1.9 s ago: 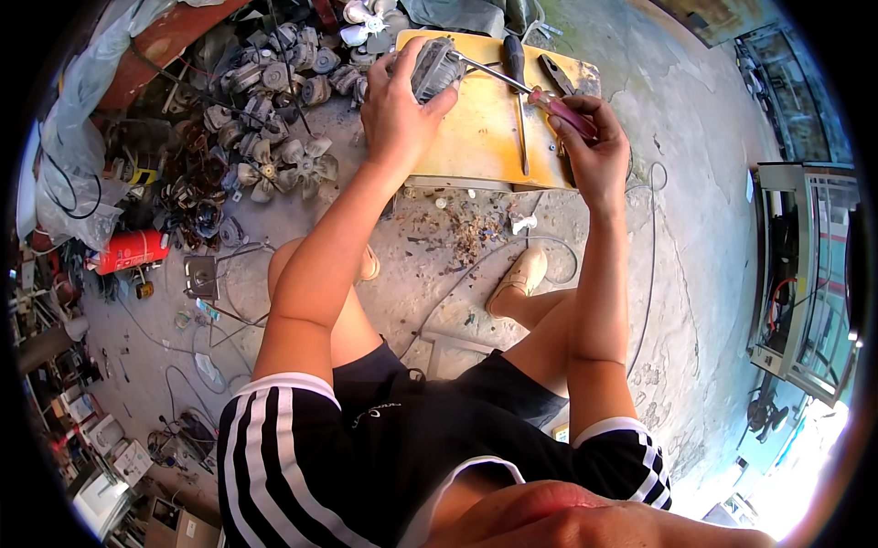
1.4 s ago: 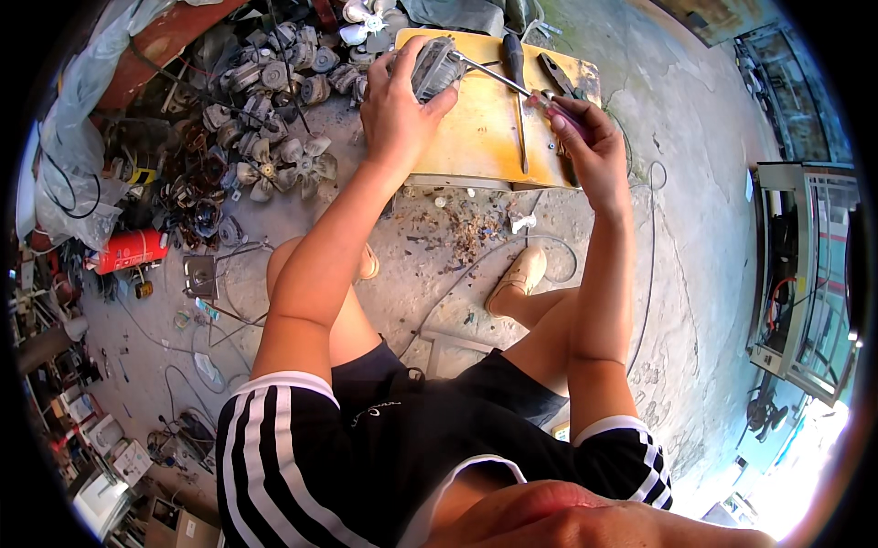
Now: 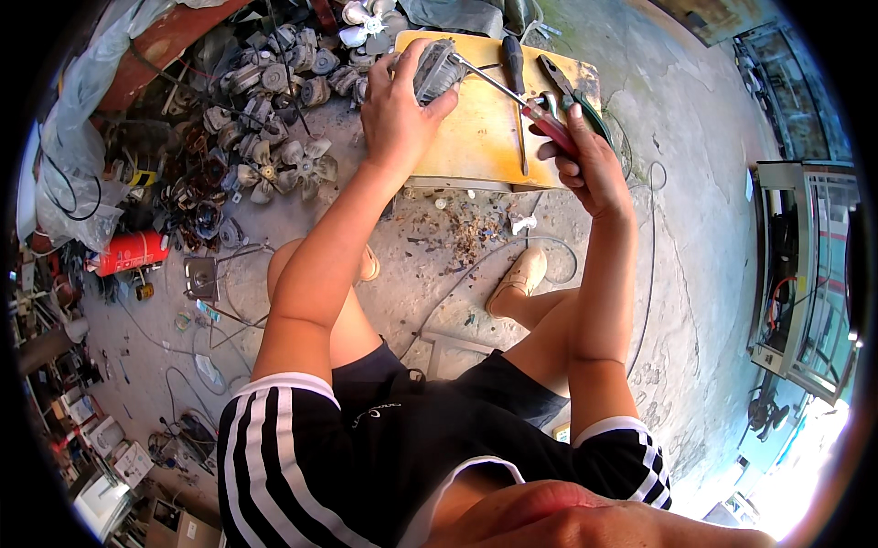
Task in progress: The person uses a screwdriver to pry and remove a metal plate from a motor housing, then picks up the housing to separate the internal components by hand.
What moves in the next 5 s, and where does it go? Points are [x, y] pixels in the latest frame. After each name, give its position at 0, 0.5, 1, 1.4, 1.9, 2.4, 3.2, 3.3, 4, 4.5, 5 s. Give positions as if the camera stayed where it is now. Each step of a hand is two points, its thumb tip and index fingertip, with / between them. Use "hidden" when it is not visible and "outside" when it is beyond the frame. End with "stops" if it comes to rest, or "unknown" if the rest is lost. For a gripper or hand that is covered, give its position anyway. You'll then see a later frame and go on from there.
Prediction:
right hand: [573, 108]/[538, 129] [542, 117]/[556, 107] [556, 111]/[555, 110] [547, 109]/[549, 102] [552, 110]/[560, 106] [551, 117]/[558, 109] [559, 115]/[553, 117] [556, 116]/[558, 109] [551, 120]/[558, 108] [548, 116]/[541, 119] [557, 111]/[539, 143]

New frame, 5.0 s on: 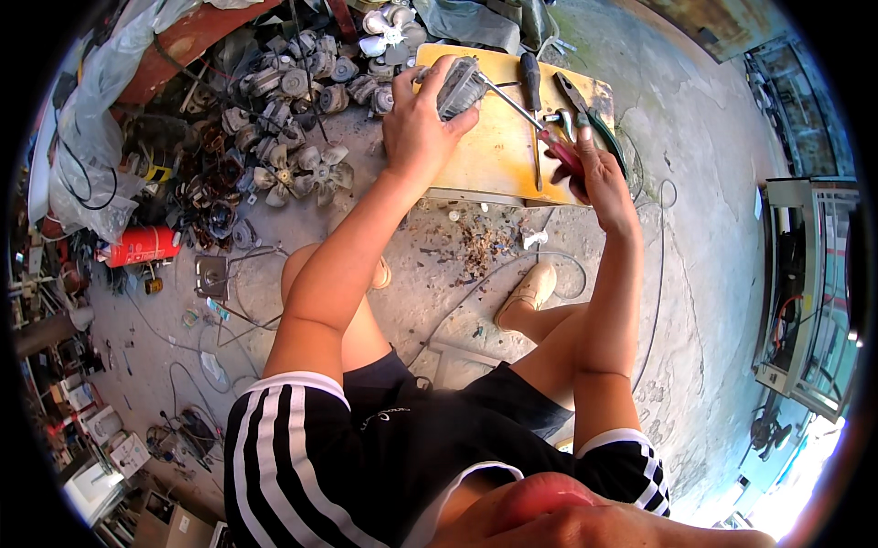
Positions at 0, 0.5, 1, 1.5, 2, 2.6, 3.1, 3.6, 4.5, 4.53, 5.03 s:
gray metal fan motor: [456, 86] [456, 86] [458, 86] [457, 87] [457, 87] [457, 90] [458, 89] [457, 90] [476, 102] stops
red-handled socket screwdriver: [540, 129] [550, 114] [550, 121] [542, 125] [545, 126] [547, 123] [547, 128] [547, 129] [520, 102] [520, 106] [529, 103]
left hand: [472, 112]/[450, 58] [474, 111]/[450, 57] [476, 113]/[453, 58] [473, 108]/[450, 58] [475, 112]/[452, 56] [474, 113]/[450, 60] [474, 113]/[451, 60] [476, 113]/[452, 61] [486, 122]/[485, 72] [486, 122]/[483, 72] [482, 118]/[477, 66]
right hand: [573, 129]/[555, 159] [571, 136]/[580, 126] [576, 131]/[568, 132] [578, 137]/[559, 158] [570, 136]/[568, 142] [566, 143]/[575, 134] [562, 143]/[562, 135] [553, 150]/[572, 137] [506, 104]/[512, 103] stops

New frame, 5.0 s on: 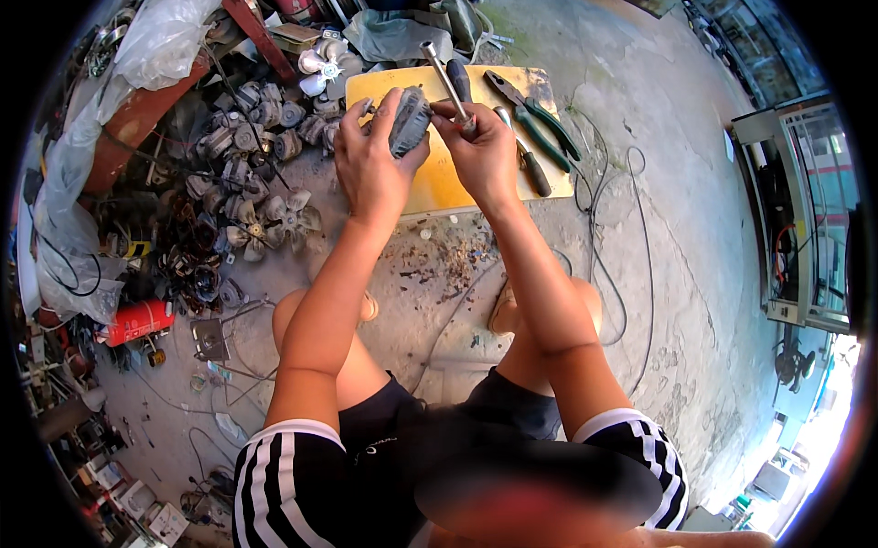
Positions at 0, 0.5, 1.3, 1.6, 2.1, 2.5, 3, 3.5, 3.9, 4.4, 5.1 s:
gray metal fan motor: [403, 122] [400, 122] [401, 123] [394, 124] [396, 122] [398, 120] [402, 120] [401, 119] [401, 120] [395, 118] [387, 111]
red-handled socket screwdriver: [460, 111] [454, 112] [462, 109] [439, 128] [425, 131] [431, 128] [436, 121] [451, 117] [469, 110] [524, 128] [507, 114]
long thin bolt: hidden hidden hidden hidden hidden hidden hidden hidden [442, 111] [497, 149] hidden
left hand: [418, 137]/[398, 89] [420, 140]/[399, 93] [424, 140]/[393, 95] [419, 137]/[378, 95] [374, 96]/[372, 90] [375, 89]/[383, 90] [377, 98]/[385, 101] [406, 105]/[398, 104] [407, 104]/[400, 104] [418, 154]/[391, 92] [414, 142]/[353, 84]
right hand: [435, 118]/[439, 112] [430, 117]/[437, 109] [432, 117]/[433, 110] [414, 125]/[423, 105] [404, 141]/[414, 102] [408, 139]/[417, 100] [411, 134]/[422, 101] [426, 123]/[434, 109] [444, 112]/[453, 106] [508, 141]/[518, 139] [484, 128]/[491, 126]

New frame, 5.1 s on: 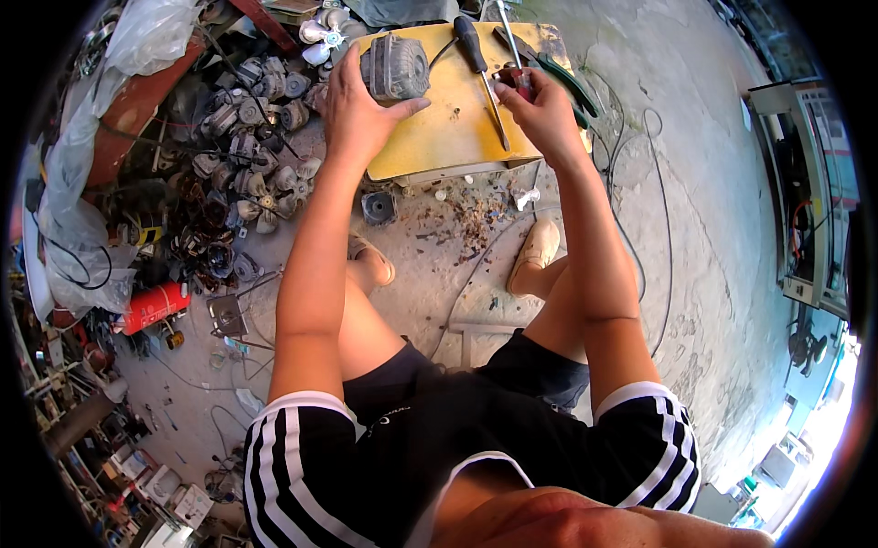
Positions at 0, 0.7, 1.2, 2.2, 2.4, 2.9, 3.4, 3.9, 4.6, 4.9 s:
gray metal fan motor: [394, 70] [386, 53] [364, 73] [381, 74] [377, 75] [376, 80] [376, 74] [369, 74] [366, 69] [366, 66]
red-handled socket screwdriver: [519, 68] [517, 60] [497, 74] [483, 114] [478, 113] [478, 113] [469, 111] [465, 108] [468, 73] [465, 84]
left hand: [423, 100]/[356, 45] [410, 63]/[374, 60] [377, 82]/[337, 57] [406, 91]/[351, 62] [402, 94]/[348, 63] [399, 99]/[353, 69] [398, 94]/[370, 42] [389, 90]/[367, 47] [393, 77]/[351, 44] [393, 74]/[354, 39]
right hand: [496, 83]/[503, 82] [498, 62]/[499, 62] [501, 79]/[490, 78] [488, 114]/[473, 117] [490, 107]/[466, 113] [487, 105]/[464, 116] [468, 111]/[460, 106] [494, 106]/[457, 106] [477, 93]/[481, 69] [503, 67]/[476, 105]

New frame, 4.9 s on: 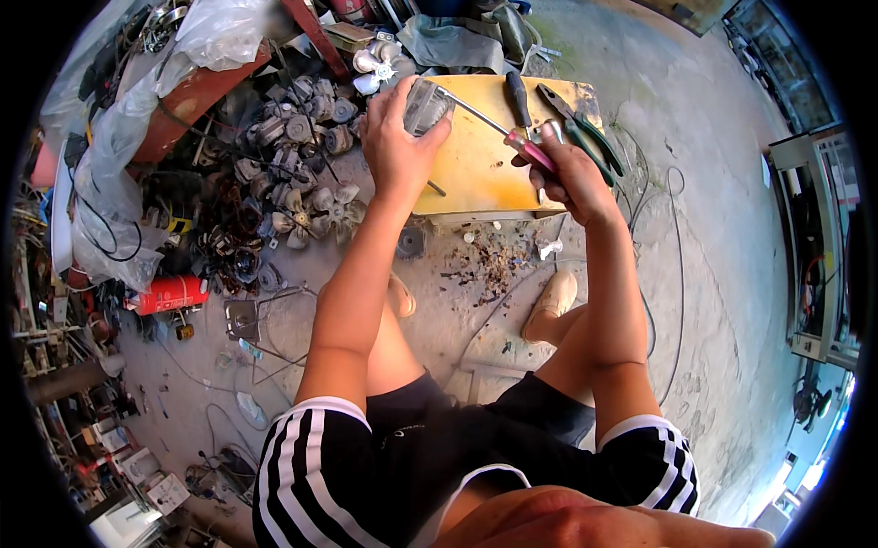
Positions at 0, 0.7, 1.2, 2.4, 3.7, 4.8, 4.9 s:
right hand: [544, 124]/[516, 156] [568, 120]/[527, 142] [544, 126]/[534, 134] [532, 129]/[526, 131] [534, 133]/[512, 156] [523, 151]/[523, 150] [523, 150]/[526, 150]

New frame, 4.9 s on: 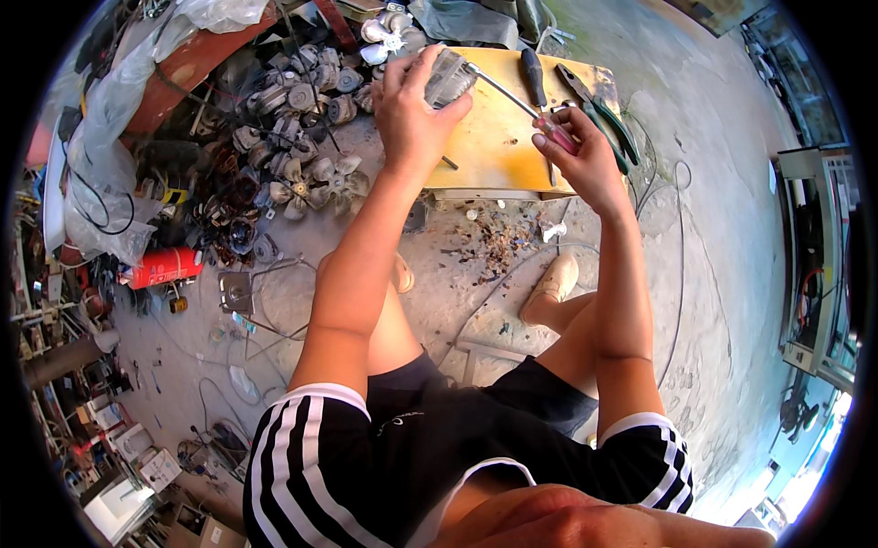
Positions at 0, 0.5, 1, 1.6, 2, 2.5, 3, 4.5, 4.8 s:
gray metal fan motor: [443, 79] [445, 79] [437, 80] [475, 100] stops
left hand: [465, 93]/[440, 49] [466, 96]/[442, 50] [462, 98]/[433, 53] [488, 120]/[481, 72] [489, 117]/[483, 74] stops
right hand: [539, 128]/[540, 129] [541, 131]/[545, 130] [535, 125]/[554, 129] [509, 109]/[509, 94] [515, 111]/[509, 100] [525, 121]/[514, 103] [516, 105]/[514, 99] [523, 120]/[516, 97] [520, 120]/[514, 99]

